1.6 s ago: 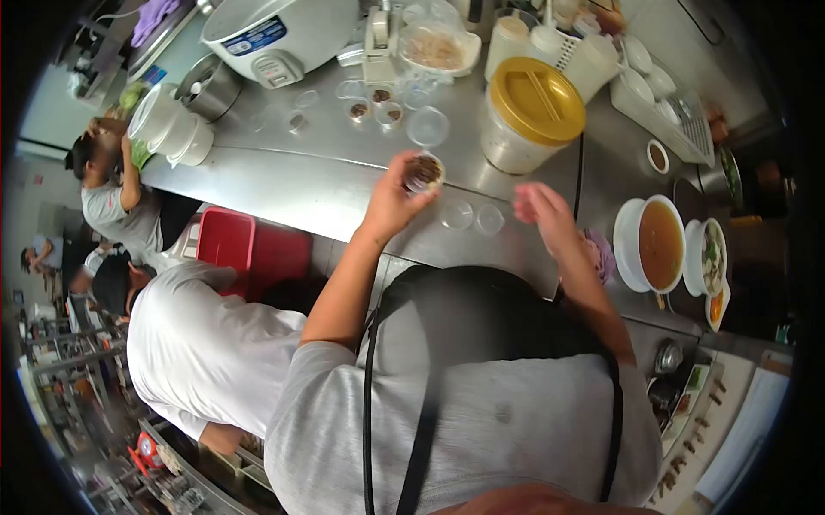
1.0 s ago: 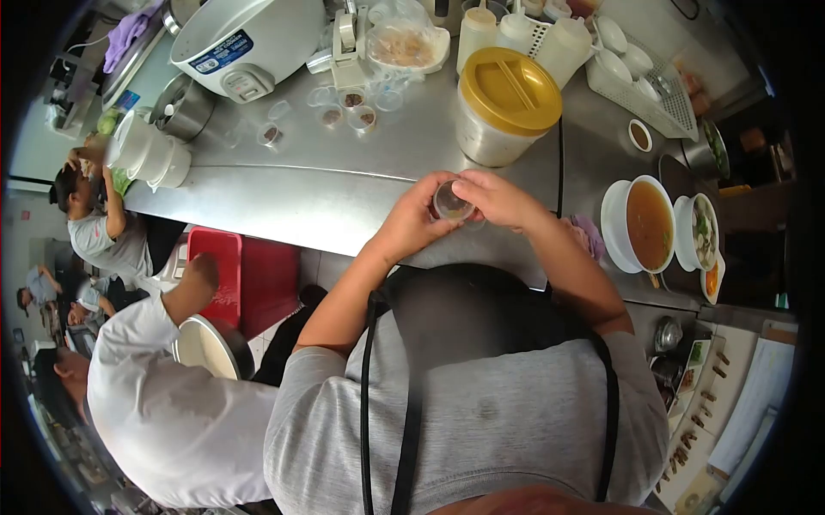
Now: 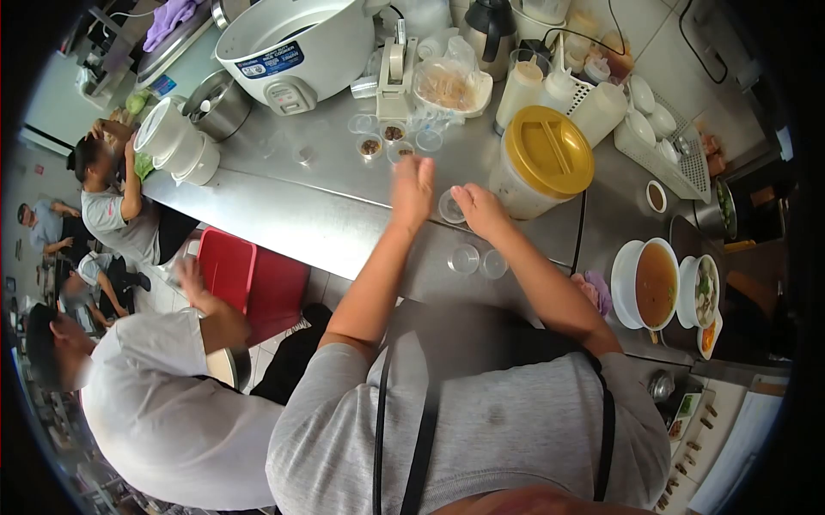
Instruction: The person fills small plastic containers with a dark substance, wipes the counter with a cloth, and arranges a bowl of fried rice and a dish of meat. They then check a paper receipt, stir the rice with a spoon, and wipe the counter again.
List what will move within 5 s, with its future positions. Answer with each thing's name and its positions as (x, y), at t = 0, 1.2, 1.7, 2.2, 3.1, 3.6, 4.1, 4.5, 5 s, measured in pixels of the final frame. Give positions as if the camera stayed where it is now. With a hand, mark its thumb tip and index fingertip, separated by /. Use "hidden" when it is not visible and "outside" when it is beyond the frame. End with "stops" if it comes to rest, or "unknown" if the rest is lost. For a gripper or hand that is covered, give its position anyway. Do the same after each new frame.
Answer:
small clear plastic sauce cup with lid: (401, 152) (467, 189) (458, 193) (463, 181) (455, 194) (457, 206) stops
small clear plastic sauce cup with lid: (370, 147) (370, 147) (370, 147) (370, 147) (370, 147) (370, 147) (365, 152) (429, 181) (459, 199)
left hand: (429, 160)/(419, 163) (479, 209)/(466, 175) (441, 169)/(452, 184) (445, 154)/(454, 171) (431, 160)/(433, 168) (387, 155)/(357, 146) (377, 152)/(349, 146) (430, 204)/(420, 164) (457, 225)/(455, 177)
right hand: (455, 191)/(462, 200) (478, 177)/(464, 181) (460, 193)/(458, 192) (470, 162)/(462, 173) (455, 177)/(464, 182) (455, 193)/(465, 194) (452, 187)/(463, 183) (460, 152)/(439, 171) (461, 186)/(449, 187)

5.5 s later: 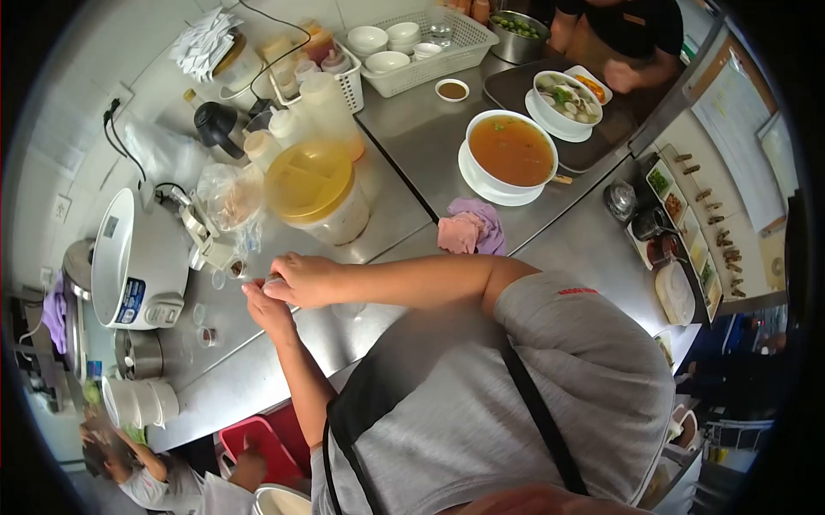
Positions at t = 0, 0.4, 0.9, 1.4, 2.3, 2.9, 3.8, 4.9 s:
small clear plastic sauce cup with lid: (273, 282) (266, 280) (302, 276) (301, 270) hidden hidden (244, 295) (244, 295)
small clear plastic sauce cup with lid: (237, 269) (237, 269) (237, 269) (239, 272) (290, 287) (271, 276) (291, 270) (236, 291)
left hand: (242, 282)/(270, 282) (262, 272)/(265, 279) (240, 280)/(220, 292) (243, 269)/(228, 281) (298, 300)/(269, 284) (240, 284)/(265, 278) (267, 285)/(263, 278) (230, 309)/(205, 327)
right hand: (276, 284)/(280, 273) (266, 279)/(279, 277) (292, 269)/(301, 263) (289, 262)/(297, 254) (270, 278)/(277, 269) (263, 288)/(266, 275) (277, 262)/(281, 254) (301, 257)/(300, 251)

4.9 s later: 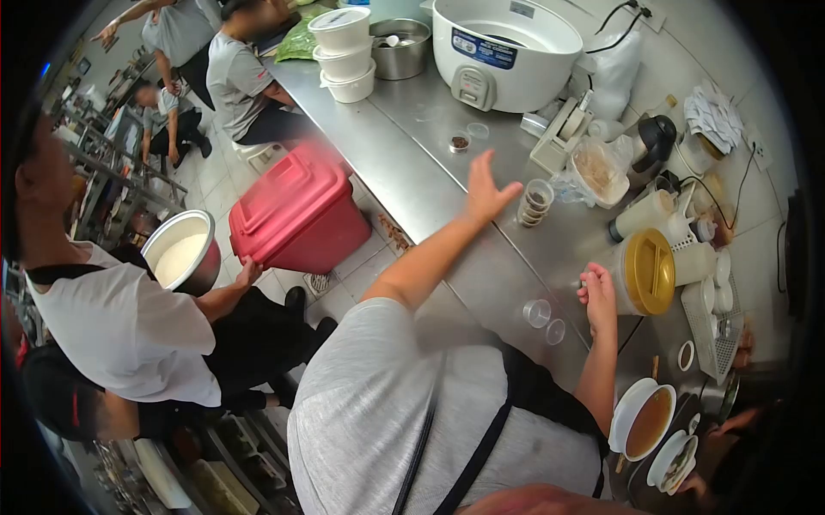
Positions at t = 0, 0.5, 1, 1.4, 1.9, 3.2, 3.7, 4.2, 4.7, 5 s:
small clear plastic sauce cup with lid: (459, 143) (460, 144) (539, 199) (565, 279) (563, 277) (559, 275) (566, 260) (561, 268) (566, 276) (561, 284)
left hand: (520, 187)/(489, 152) (471, 152)/(444, 133) (542, 218)/(536, 182) (562, 300)/(570, 263) (565, 299)/(573, 264) (568, 236)/(559, 256) (552, 213)/(564, 245) (560, 223)/(558, 251) (569, 241)/(568, 261) (572, 252)/(562, 263)
right hand: (590, 273)/(588, 265) (586, 277)/(584, 268) (584, 258)/(567, 258) (581, 268)/(565, 261) (579, 267)/(567, 263) (572, 262)/(555, 264) (555, 270)/(565, 267) (553, 274)/(558, 269) (576, 272)/(572, 272) (569, 277)/(564, 282)

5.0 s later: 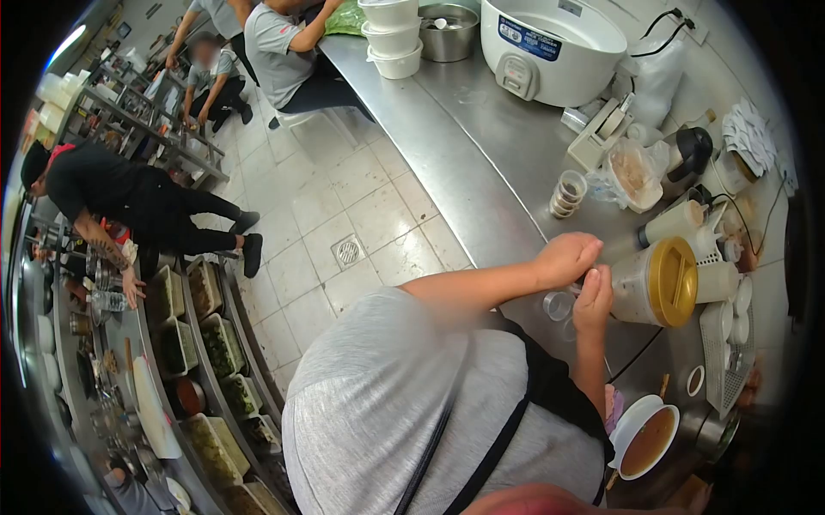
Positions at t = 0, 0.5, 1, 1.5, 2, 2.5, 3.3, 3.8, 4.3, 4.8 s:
small clear plastic sauce cup with lid: (584, 277) (592, 272) (603, 228) (596, 240) (596, 254) (582, 265) (598, 262) (592, 287) (632, 357) (654, 491)
left hand: (599, 243)/(587, 255) (584, 227)/(585, 224) (586, 214)/(578, 180) (593, 266)/(595, 228) (579, 281)/(586, 248) (578, 288)/(583, 255) (575, 281)/(587, 247) (572, 312)/(588, 285) (590, 384)/(631, 354) (577, 243)/(585, 210)
right hand: (593, 270)/(588, 275) (607, 267)/(604, 262) (617, 215)/(611, 210) (607, 227)/(605, 227) (621, 206)/(626, 192) (582, 219)/(590, 213) (570, 284)/(613, 250) (568, 310)/(594, 276) (603, 381)/(626, 365) (637, 475)/(652, 478)

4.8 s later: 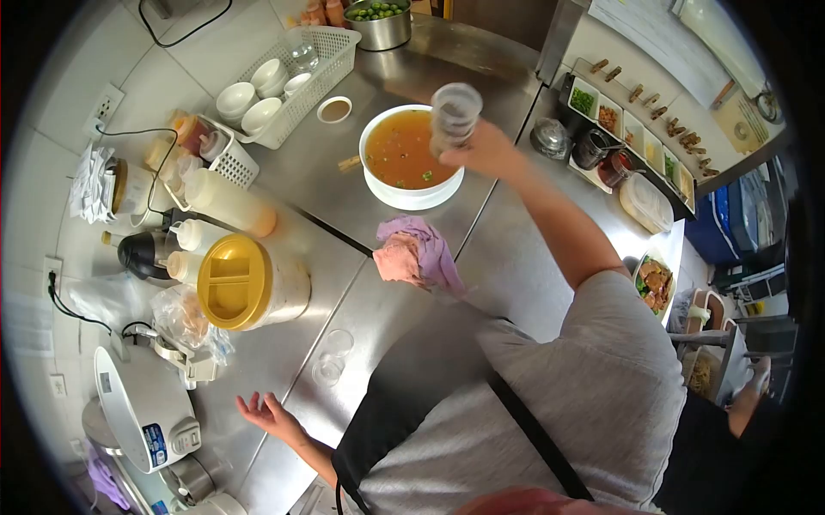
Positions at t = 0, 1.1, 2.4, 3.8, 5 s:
small clear plastic sauce cup with lid: (456, 107) (560, 75) (563, 78) hidden hidden
left hand: (266, 397)/(239, 397) (282, 403)/(265, 403) stops
right hand: (447, 158)/(442, 123) (536, 82)/(552, 85) (537, 88)/(553, 96) (526, 61)/(532, 62) (538, 63)/(551, 65)

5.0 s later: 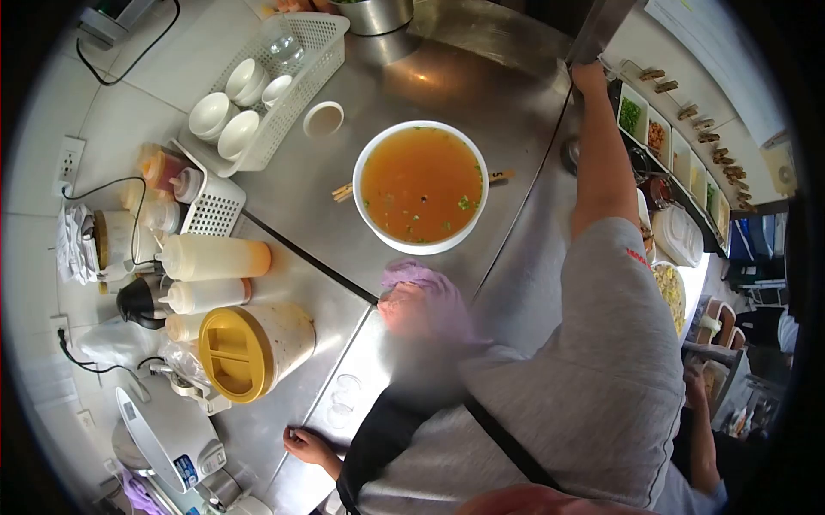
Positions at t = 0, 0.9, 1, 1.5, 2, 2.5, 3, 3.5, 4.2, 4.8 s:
white bowl of broth on a plate: (420, 187) (420, 187) (420, 187) (420, 184) (420, 182) (428, 140) (434, 88) (437, 59) stops
wooden clothespin: (343, 193) (343, 193) (343, 193) (343, 193) (343, 193) (343, 193) (343, 193) (343, 193) (338, 190) (570, 74)
right hand: (575, 57)/(589, 59) (375, 250)/(365, 262) (372, 235)/(370, 242) (383, 232)/(381, 235) (382, 228)/(379, 230) (397, 177)/(393, 183) (413, 118)/(416, 127) (425, 83)/(421, 100) (352, 187)/(350, 181) (576, 64)/(575, 53)

